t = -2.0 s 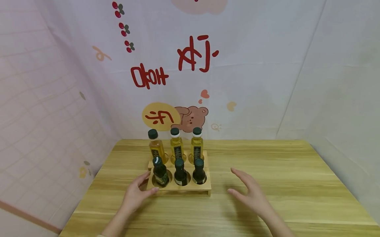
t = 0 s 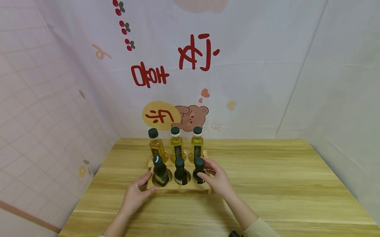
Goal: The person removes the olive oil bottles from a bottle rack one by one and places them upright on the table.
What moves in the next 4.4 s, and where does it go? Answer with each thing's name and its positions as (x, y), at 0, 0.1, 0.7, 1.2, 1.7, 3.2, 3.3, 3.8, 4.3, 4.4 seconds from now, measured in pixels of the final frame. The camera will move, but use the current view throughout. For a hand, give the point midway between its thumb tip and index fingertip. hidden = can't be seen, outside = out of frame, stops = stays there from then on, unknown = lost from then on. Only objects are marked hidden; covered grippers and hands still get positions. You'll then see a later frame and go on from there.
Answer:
small dark green olive oil bottle: (200, 171) (199, 171) (200, 171) (202, 170) (213, 164) (264, 163) (266, 163) (272, 161) stops
right hand: (199, 167) (199, 166) (198, 165) (203, 162) (216, 157) (269, 153) (271, 153) (278, 152) stops

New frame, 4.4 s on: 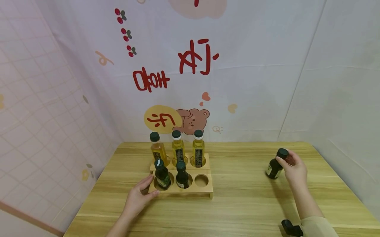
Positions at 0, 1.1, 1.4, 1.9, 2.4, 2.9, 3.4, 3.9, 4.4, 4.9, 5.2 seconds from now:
right hand: (282, 154) (284, 156) (288, 159) (288, 164) (272, 168) (256, 170) (241, 169) (224, 173) (212, 174) (199, 177) (195, 176)

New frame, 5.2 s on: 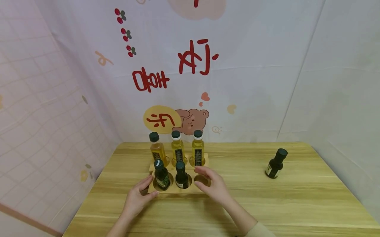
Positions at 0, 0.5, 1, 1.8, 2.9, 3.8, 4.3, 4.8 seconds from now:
small dark green olive oil bottle: (181, 175) (181, 175) (181, 175) (181, 175) (183, 175) (195, 168) (207, 169) (219, 170)
right hand: (195, 176) (187, 171) (182, 169) (179, 169) (182, 168) (195, 161) (209, 162) (221, 163)

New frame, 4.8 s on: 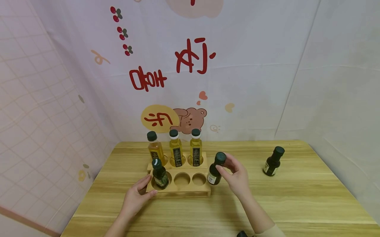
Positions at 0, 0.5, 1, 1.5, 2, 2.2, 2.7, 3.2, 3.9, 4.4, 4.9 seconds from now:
small dark green olive oil bottle: (217, 169) (232, 170) (249, 172) (265, 173) (275, 174) (278, 174) (282, 175) stops
right hand: (219, 162) (235, 163) (254, 166) (270, 167) (281, 168) (284, 167) (287, 167) (287, 168) (289, 169) (291, 168) (302, 164)

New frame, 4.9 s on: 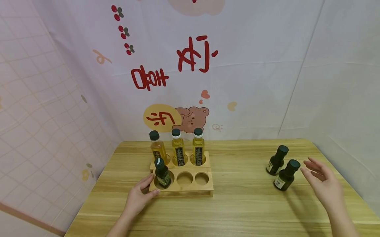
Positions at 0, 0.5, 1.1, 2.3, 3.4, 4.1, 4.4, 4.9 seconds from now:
right hand: (307, 163) (307, 160) (289, 161) (243, 168) (200, 178) (181, 180) (175, 177) (168, 169)

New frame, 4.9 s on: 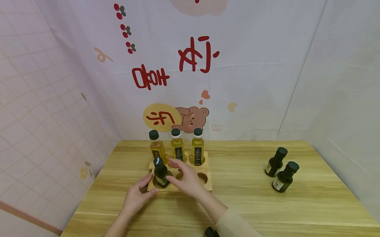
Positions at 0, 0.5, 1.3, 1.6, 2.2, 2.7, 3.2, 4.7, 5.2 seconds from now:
small dark green olive oil bottle with white-marked cap: (161, 172) (161, 172) (161, 172) (161, 172) (160, 173) (161, 173) (160, 169) (192, 170) (209, 171)
right hand: (167, 169) (165, 166) (157, 163) (157, 163) (156, 165) (157, 165) (159, 160) (195, 160) (214, 160)

